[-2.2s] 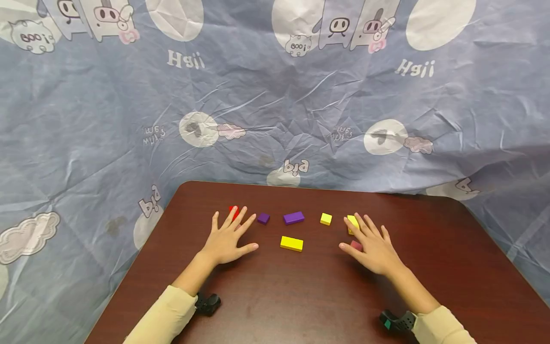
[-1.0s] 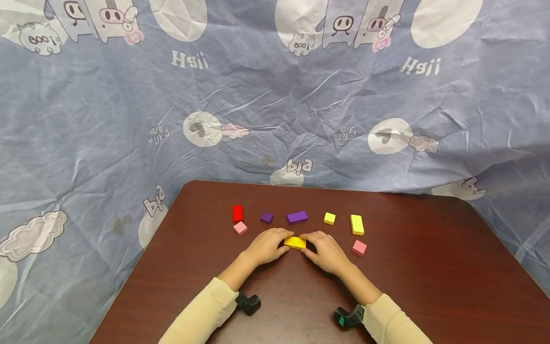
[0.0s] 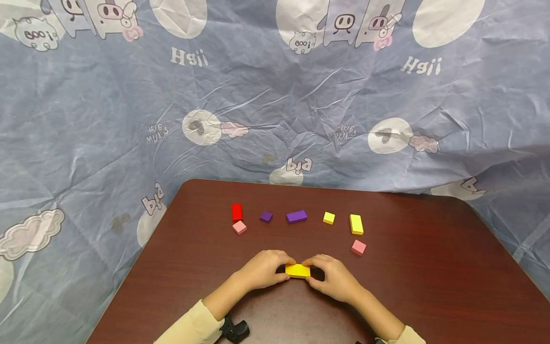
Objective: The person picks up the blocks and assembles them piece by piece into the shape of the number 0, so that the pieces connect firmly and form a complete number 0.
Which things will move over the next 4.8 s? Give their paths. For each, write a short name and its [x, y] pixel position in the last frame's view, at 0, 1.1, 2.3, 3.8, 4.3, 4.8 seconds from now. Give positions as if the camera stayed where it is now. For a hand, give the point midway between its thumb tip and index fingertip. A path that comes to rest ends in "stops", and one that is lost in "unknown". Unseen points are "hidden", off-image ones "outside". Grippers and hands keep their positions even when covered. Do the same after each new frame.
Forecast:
long yellow block: [297, 271] [298, 284] stops
small pink block: [358, 247] [358, 247] [357, 248] [320, 273] stops
left hand: [299, 271] [299, 285] stops
right hand: [310, 273] [316, 279] [363, 247] [324, 275] [322, 278] unknown

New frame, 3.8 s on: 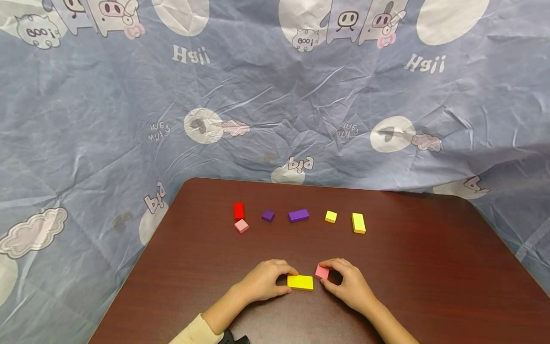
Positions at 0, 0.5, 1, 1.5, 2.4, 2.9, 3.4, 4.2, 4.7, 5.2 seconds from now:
small pink block: [242, 226] [242, 226] [242, 226] [242, 226] [242, 226] [242, 226] [242, 226] [251, 230] [262, 239] [274, 255]
left hand: [301, 284] [301, 284] [301, 284] [301, 284] [300, 284] [285, 251] [253, 225] [258, 229] [270, 239] [282, 256]

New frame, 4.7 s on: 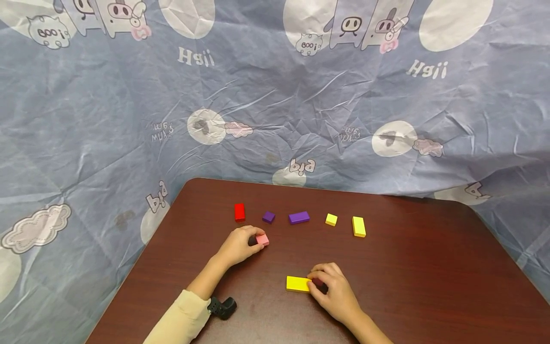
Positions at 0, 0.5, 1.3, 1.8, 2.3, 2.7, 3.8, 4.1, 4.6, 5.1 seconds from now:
small pink block: [262, 240] [274, 256] [279, 273] [279, 271] stops
left hand: [270, 240] [282, 258] [288, 275] [287, 274] [292, 273] [297, 288] stops
right hand: [314, 283] [314, 283] [314, 282] [314, 282] [314, 282] [314, 282] [358, 228] [363, 222] [363, 225] [362, 231]

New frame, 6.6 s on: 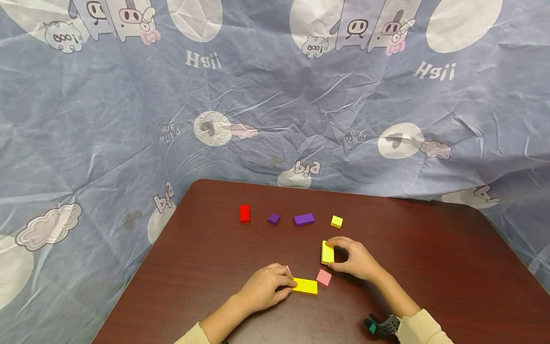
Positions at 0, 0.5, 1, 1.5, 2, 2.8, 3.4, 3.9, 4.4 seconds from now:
left hand: [301, 289] [301, 289] [301, 289] [301, 289] [302, 289] [265, 227] [251, 212] [251, 213] [259, 220]
right hand: [333, 254] [330, 257] [330, 256] [331, 256] [328, 268] unknown

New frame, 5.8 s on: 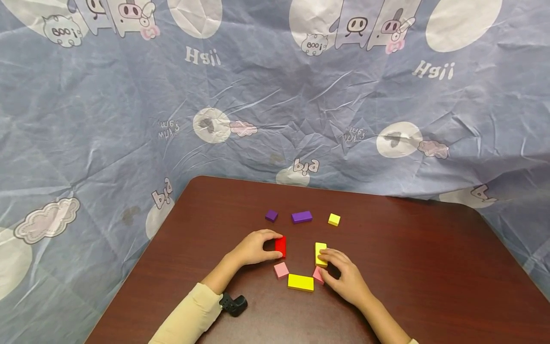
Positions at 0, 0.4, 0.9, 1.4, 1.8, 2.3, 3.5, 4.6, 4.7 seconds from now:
small yellow block: [333, 220] [333, 220] [333, 220] [333, 220] [333, 220] [333, 220] [333, 219] [315, 233] [315, 234]
left hand: [288, 246] [288, 247] [288, 250] [288, 253] [289, 262] stops

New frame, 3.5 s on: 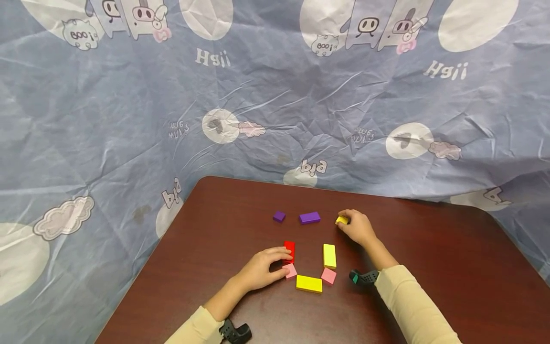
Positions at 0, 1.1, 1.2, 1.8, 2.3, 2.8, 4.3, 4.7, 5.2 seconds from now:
small yellow block: [341, 221] [324, 235] stops
small purple block: [279, 217] [279, 217] [279, 217] [279, 217] [279, 217] [279, 217] [280, 217] [287, 224] [293, 232]
left hand: [297, 266] [297, 266] [297, 266] [297, 266] [297, 265] [297, 265] [287, 216] [294, 222] [299, 230]
right hand: [346, 219] [327, 233] [327, 233] [328, 234] [335, 241] stops

